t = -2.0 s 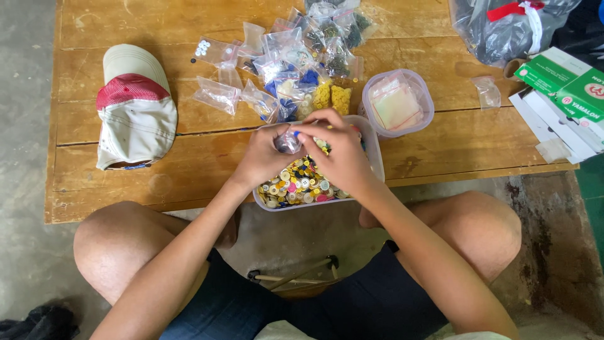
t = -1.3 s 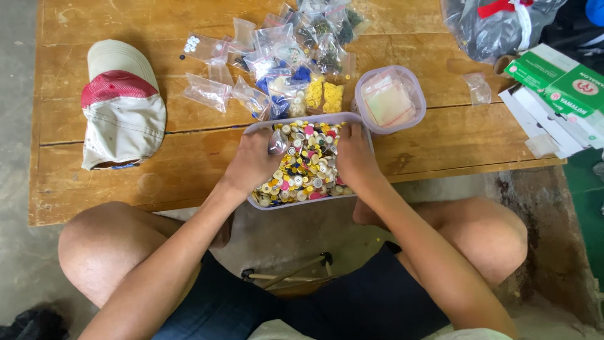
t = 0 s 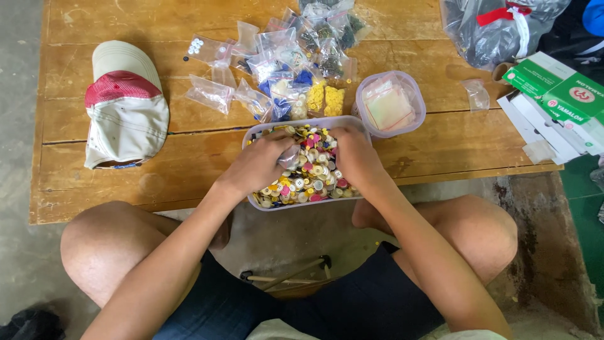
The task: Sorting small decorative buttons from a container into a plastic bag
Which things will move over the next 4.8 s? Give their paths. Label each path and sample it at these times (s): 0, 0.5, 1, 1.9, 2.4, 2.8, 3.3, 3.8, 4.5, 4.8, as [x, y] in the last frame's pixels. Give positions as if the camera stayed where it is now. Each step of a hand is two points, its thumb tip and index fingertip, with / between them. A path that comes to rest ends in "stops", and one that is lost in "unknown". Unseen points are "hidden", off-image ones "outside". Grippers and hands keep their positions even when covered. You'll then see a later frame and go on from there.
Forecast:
small clear zip bag with blue buttons: [288, 156] [280, 147] [280, 147] [275, 145] [277, 147] [276, 146] [276, 144] [282, 153] [278, 137] [277, 135]
left hand: [283, 163]/[295, 152] [271, 157]/[282, 144] [274, 159]/[287, 144] [266, 159]/[284, 144] [275, 158]/[287, 150] [265, 158]/[282, 144] [260, 155]/[280, 135] [268, 157]/[282, 150] [293, 142]/[296, 137] [297, 142]/[297, 135]
right hand: [341, 150]/[328, 137] [326, 149]/[317, 141] [315, 150]/[301, 140] [300, 156]/[292, 147] [302, 157]/[294, 148] [303, 158]/[298, 135] [316, 147]/[305, 143] [305, 155]/[300, 154] [303, 142]/[302, 133] [300, 138]/[299, 130]

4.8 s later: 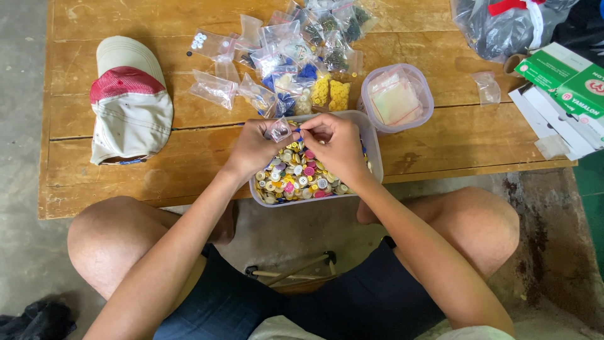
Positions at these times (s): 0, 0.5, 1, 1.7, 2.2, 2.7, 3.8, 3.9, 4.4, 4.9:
small clear zip bag with blue buttons: [279, 131] [273, 126] [276, 127] [282, 138] [272, 129] [290, 147] [295, 152] [295, 153] [300, 155] [288, 137]
blue button: [298, 131] [296, 122] [296, 123] [284, 130] hidden hidden hidden hidden hidden hidden
blue button: hidden hidden hidden hidden hidden hidden [314, 149] [314, 149] [343, 125] hidden
left hand: [299, 138]/[299, 131] [297, 131]/[295, 122] [296, 130]/[298, 121] [300, 144]/[297, 136] [282, 140]/[282, 132] [275, 147]/[291, 139] [281, 153]/[297, 148] [281, 158]/[299, 146] [288, 163]/[301, 151] [284, 151]/[291, 140]
right hand: [302, 134]/[301, 126] [302, 128]/[299, 116] [301, 128]/[299, 116] [292, 131]/[284, 122] [301, 153]/[298, 147] [319, 142]/[315, 136] [310, 153]/[308, 149] [310, 153]/[309, 149] [343, 132]/[335, 120] [354, 138]/[353, 139]

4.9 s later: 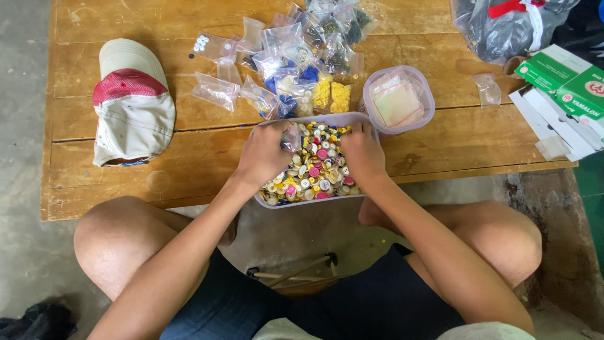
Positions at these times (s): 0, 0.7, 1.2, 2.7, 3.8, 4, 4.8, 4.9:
small clear zip bag with blue buttons: [291, 138] [289, 142] [293, 136] [294, 133] [292, 125] [289, 124] [291, 135] [290, 136]
left hand: [286, 151]/[294, 140] [287, 151]/[293, 142] [306, 140]/[308, 134] [311, 144]/[304, 134] [299, 123]/[297, 128] [296, 126]/[291, 128] [287, 147]/[290, 129] [283, 146]/[287, 130]
right hand: [356, 139]/[355, 139] [339, 152]/[335, 155] [319, 136]/[311, 126] [308, 132]/[304, 111] [322, 141]/[309, 143] [322, 140]/[310, 140] [331, 143]/[336, 134] [334, 152]/[339, 132]

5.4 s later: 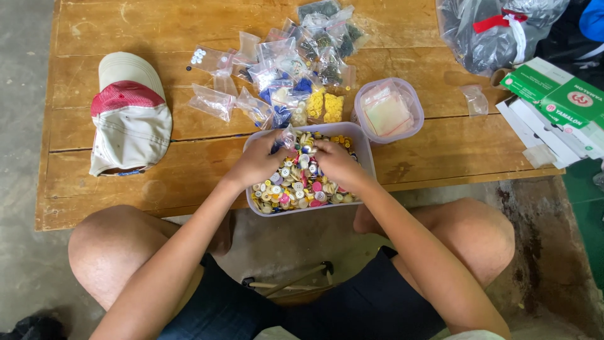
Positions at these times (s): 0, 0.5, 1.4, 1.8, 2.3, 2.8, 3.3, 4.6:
small clear zip bag with blue buttons: [283, 141] [280, 139] [295, 171] [289, 167] [281, 160] [284, 157] [281, 156] [276, 155]
left hand: [286, 146]/[291, 138] [284, 145]/[290, 139] [294, 180]/[299, 163] [293, 172]/[294, 160] [281, 163]/[285, 146] [285, 160]/[285, 145] [287, 157]/[285, 143] [288, 148]/[289, 147]
right hand: [317, 152]/[313, 142] [314, 152]/[305, 142] [333, 172]/[330, 165] [325, 167]/[326, 165] [327, 157]/[325, 158] [307, 155]/[294, 144] [300, 149]/[295, 142] [315, 143]/[310, 139]

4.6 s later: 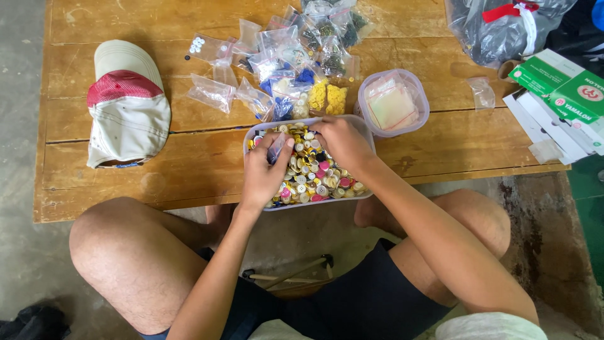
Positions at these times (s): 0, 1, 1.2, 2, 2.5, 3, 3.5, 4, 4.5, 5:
small clear zip bag with blue buttons: [277, 148] [262, 144] [262, 146] [273, 142] [275, 145] [272, 143] [270, 141] [269, 142] [276, 153] [268, 148]
left hand: [289, 142]/[291, 140] [275, 131]/[287, 132] [261, 128]/[271, 129] [283, 137]/[283, 137] [295, 147]/[292, 143] [293, 143]/[290, 140] [287, 140]/[287, 143] [290, 139]/[286, 145] [281, 162]/[275, 138] [287, 149]/[280, 142]
right hand: [317, 135]/[312, 132] [323, 143]/[320, 144] [329, 157]/[326, 152] [316, 151]/[316, 145] [299, 151]/[296, 145] [297, 146]/[295, 139] [293, 144]/[290, 144] [294, 139]/[293, 141] [300, 155]/[299, 149] [294, 140]/[296, 134]

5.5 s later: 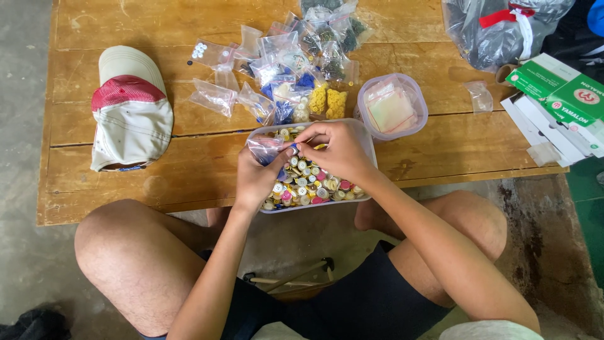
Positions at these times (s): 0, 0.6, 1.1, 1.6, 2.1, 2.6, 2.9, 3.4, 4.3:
small clear zip bag with blue buttons: [265, 149] [266, 149] [281, 156] [264, 148] [262, 148] [269, 150] [261, 147] [254, 146] [251, 146]
small white button: hidden hidden hidden hidden [303, 149] [290, 146] [290, 141] [284, 141] [278, 140]
left hand: [291, 149]/[286, 144] [293, 147]/[285, 146] [298, 154]/[297, 151] [280, 138]/[289, 149] [282, 142]/[287, 153] [288, 146]/[294, 160] [286, 146]/[288, 147] [281, 141]/[283, 143] [276, 140]/[280, 141]
right hand: [306, 145]/[302, 136] [302, 142]/[298, 130] [295, 146]/[289, 136] [313, 135]/[306, 133] [309, 154]/[307, 148] [296, 147]/[291, 144] [295, 146]/[288, 137] [288, 145]/[286, 141] [283, 144]/[283, 143]

